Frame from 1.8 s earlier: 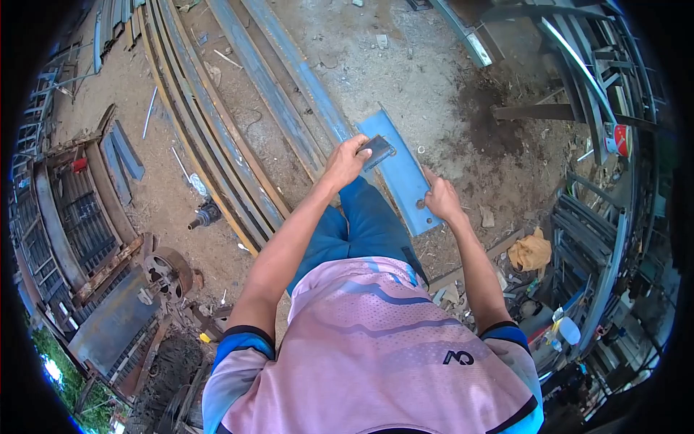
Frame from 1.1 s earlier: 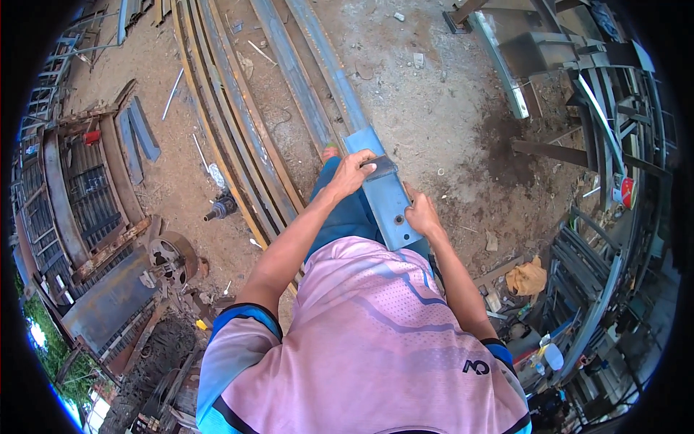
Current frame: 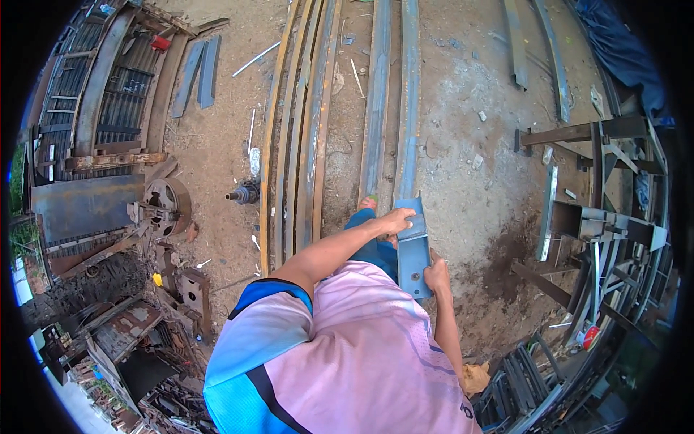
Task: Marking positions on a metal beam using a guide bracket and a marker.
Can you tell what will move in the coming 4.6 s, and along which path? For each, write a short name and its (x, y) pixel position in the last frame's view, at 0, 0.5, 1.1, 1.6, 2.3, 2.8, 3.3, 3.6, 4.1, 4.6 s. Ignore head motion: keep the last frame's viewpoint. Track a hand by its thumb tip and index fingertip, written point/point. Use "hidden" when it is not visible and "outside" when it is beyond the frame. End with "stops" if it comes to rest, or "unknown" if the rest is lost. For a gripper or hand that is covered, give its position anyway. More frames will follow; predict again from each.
blue steel channel bracket with holes: (412, 250) (409, 243) (442, 263) (475, 202) (502, 133) (491, 100) (488, 82) (487, 80) (488, 76) (489, 74)
small rectangular steel plate: (411, 228) (392, 211) (318, 172) (351, 122) (426, 36) (435, 49) (430, 46) (436, 52) (439, 45) (439, 45)
small square steel plate: (440, 42) (440, 42) (440, 42) (440, 42) (440, 42) (440, 42) (440, 42) (441, 43) (445, 38) (461, 40)
left hand: (412, 225)/(414, 218) (391, 208)/(390, 207) (320, 157)/(323, 163) (357, 105)/(355, 116) (434, 29)/(431, 34) (445, 45)/(441, 46) (441, 48)/(437, 42) (440, 48)/(436, 41) (442, 37)/(442, 40) (460, 38)/(461, 42)
right hand: (430, 269)/(432, 247) (427, 264)/(427, 247) (435, 221)/(440, 218) (468, 152)/(467, 152) (509, 140)/(509, 139) (503, 105)/(501, 104) (504, 83)/(500, 83) (502, 81)/(499, 81) stops

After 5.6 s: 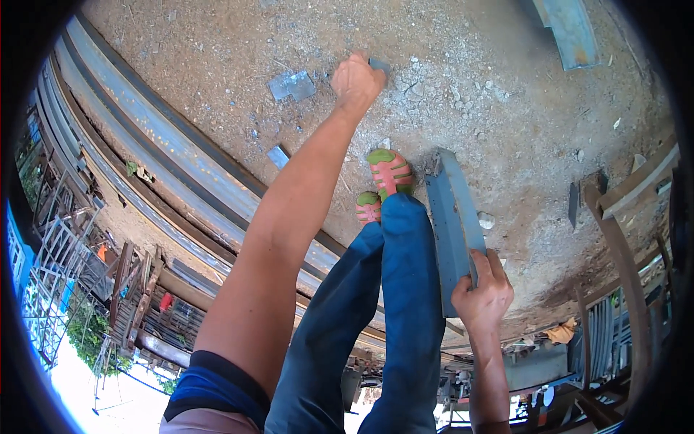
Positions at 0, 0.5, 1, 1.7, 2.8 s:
blue steel channel bracket with holes: (453, 230) (452, 223) (515, 240) hidden hidden
left hand: (378, 73)/(368, 66) (290, 276)/(290, 267) (196, 349)/(202, 341) unknown
right hand: (474, 279)/(477, 250) (475, 254)/(489, 228) (544, 303)/(551, 276) unknown

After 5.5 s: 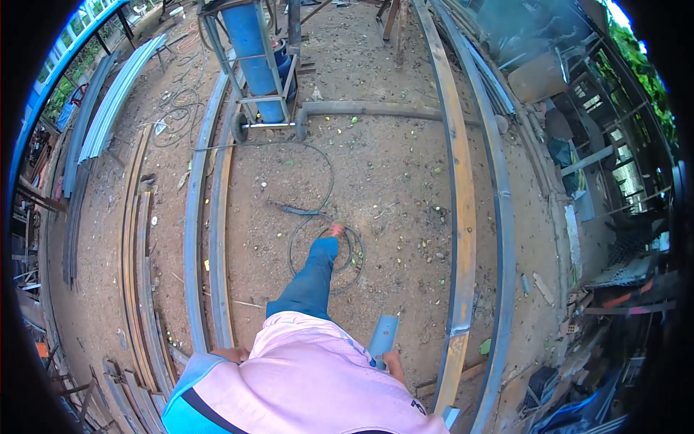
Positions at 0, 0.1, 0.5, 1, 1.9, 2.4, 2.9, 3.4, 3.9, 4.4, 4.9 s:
blue steel channel bracket with holes: (383, 337) (384, 317) (417, 223) (438, 144) (424, 78) (423, 85) (417, 89) (415, 96) (415, 94) (415, 92) (411, 80)
small square steel plate: hidden hidden (354, 97) (371, 70) (386, 48) (403, 77) hidden hidden hidden hidden (403, 80)
small square steel plate: hidden hidden (354, 99) (372, 71) (387, 48) (403, 77) hidden hidden hidden hidden (404, 80)
left hand: (316, 277)/(312, 281) (270, 303)/(269, 303) (354, 98)/(354, 96) (349, 106)/(347, 110) (386, 47)/(386, 48) (403, 76)/(404, 78) (409, 86)/(410, 87) (407, 86)/(410, 87) (407, 86)/(409, 87) (407, 85)/(410, 87) (403, 79)/(404, 81)
right hand: (382, 355)/(384, 356) (379, 341)/(382, 344) (422, 243)/(422, 249) (439, 156)/(441, 162) (432, 84)/(434, 87) (434, 90)/(433, 93) (428, 95)/(425, 97) (423, 104)/(421, 105) (422, 104)/(421, 104) (423, 101)/(423, 100) (418, 88)/(419, 87)

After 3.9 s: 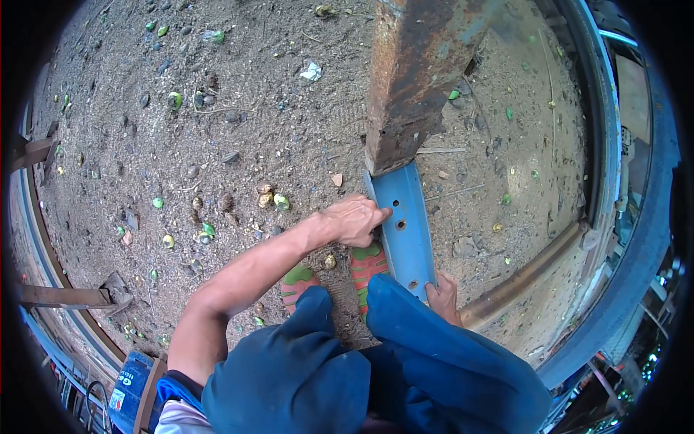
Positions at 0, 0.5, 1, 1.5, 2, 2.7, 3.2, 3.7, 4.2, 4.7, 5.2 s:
blue steel channel bracket with holes: (403, 228) (405, 219) (376, 155) (376, 159) (376, 146) (373, 132) (374, 131) (372, 135) (372, 132) (375, 149) (375, 149)
small square steel plate: hidden hidden (336, 224) (331, 218) (329, 213) (346, 216) (345, 205) (331, 184) (320, 155) (349, 200) (375, 220)
small square steel plate: hidden hidden (339, 224) (334, 218) (333, 213) (348, 215) (349, 203) (337, 180) (341, 151) (370, 191) (408, 204)
left hand: (364, 233)/(375, 216) (364, 220)/(376, 201) (332, 232)/(344, 219) (325, 228)/(337, 213) (326, 223)/(337, 207) (337, 226)/(351, 211) (337, 215)/(351, 199) (331, 199)/(341, 162) (333, 161)/(340, 136) (360, 206)/(365, 181) (394, 231)/(396, 204)
right hand: (432, 284)/(429, 268) (437, 260)/(437, 248) (418, 195)/(420, 181) (422, 200)/(422, 179) (424, 195)/(419, 178) (382, 197)/(423, 155) (381, 195)/(426, 156) (381, 197)/(422, 152) (380, 195)/(422, 153) (398, 217)/(424, 179) (402, 206)/(397, 194)

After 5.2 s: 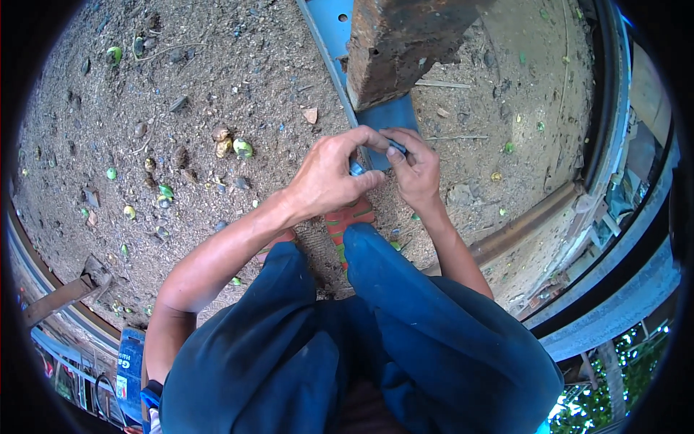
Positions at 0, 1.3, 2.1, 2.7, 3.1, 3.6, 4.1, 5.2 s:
small square steel plate: (357, 168) (299, 133) (294, 132) (288, 136) (285, 140) (286, 139) (290, 139) (296, 134)
small square steel plate: (397, 146) (379, 107) (371, 107) (374, 106) (379, 105) (388, 101) (385, 101) (394, 102)
left hand: (380, 182)/(382, 148) (328, 139)/(326, 125) (322, 137)/(321, 125) (316, 141)/(313, 131) (313, 144)/(311, 133) (312, 143)/(310, 135) (316, 145)/(314, 134) (324, 135)/(318, 135)
right hand: (390, 149)/(384, 134) (369, 120)/(395, 99) (365, 119)/(384, 103) (362, 121)/(394, 99) (371, 122)/(404, 97) (378, 118)/(407, 95) (374, 117)/(406, 94) (388, 109)/(412, 93)

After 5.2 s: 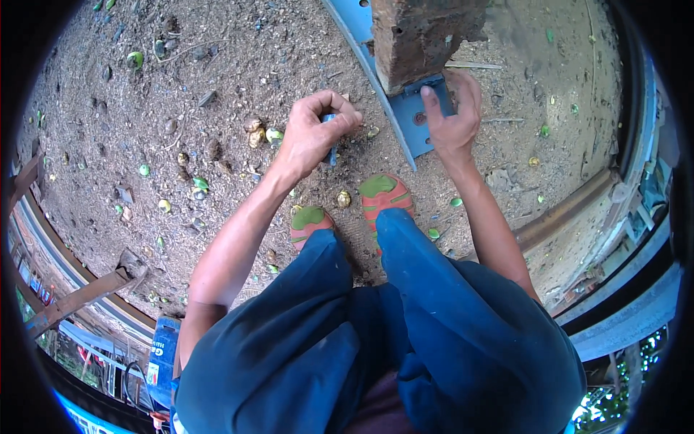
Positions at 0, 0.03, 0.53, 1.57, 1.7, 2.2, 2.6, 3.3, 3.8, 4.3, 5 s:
small square steel plate: (329, 120) (328, 119) (320, 79) hidden hidden hidden (372, 55) (384, 58) (384, 53) (376, 54) (391, 53)
small square steel plate: (425, 84) (426, 83) (451, 97) hidden hidden hidden hidden hidden hidden hidden hidden
left hand: (357, 120)/(350, 120) (356, 116)/(349, 119) (311, 72)/(319, 68) outside (396, 3)/(393, 6) (379, 23)/(379, 16) (370, 33)/(383, 25) (376, 39)/(412, 26) (362, 46)/(410, 36) (356, 42)/(394, 41) (386, 41)/(402, 49)
right hand: (420, 91)/(443, 74) (421, 89)/(444, 73) (432, 88)/(450, 72) (449, 100)/(469, 86) (451, 102)/(473, 86) (458, 103)/(477, 87) (452, 103)/(477, 86) (448, 101)/(474, 85) (442, 96)/(465, 81) (437, 92)/(457, 83) (434, 89)/(453, 90)

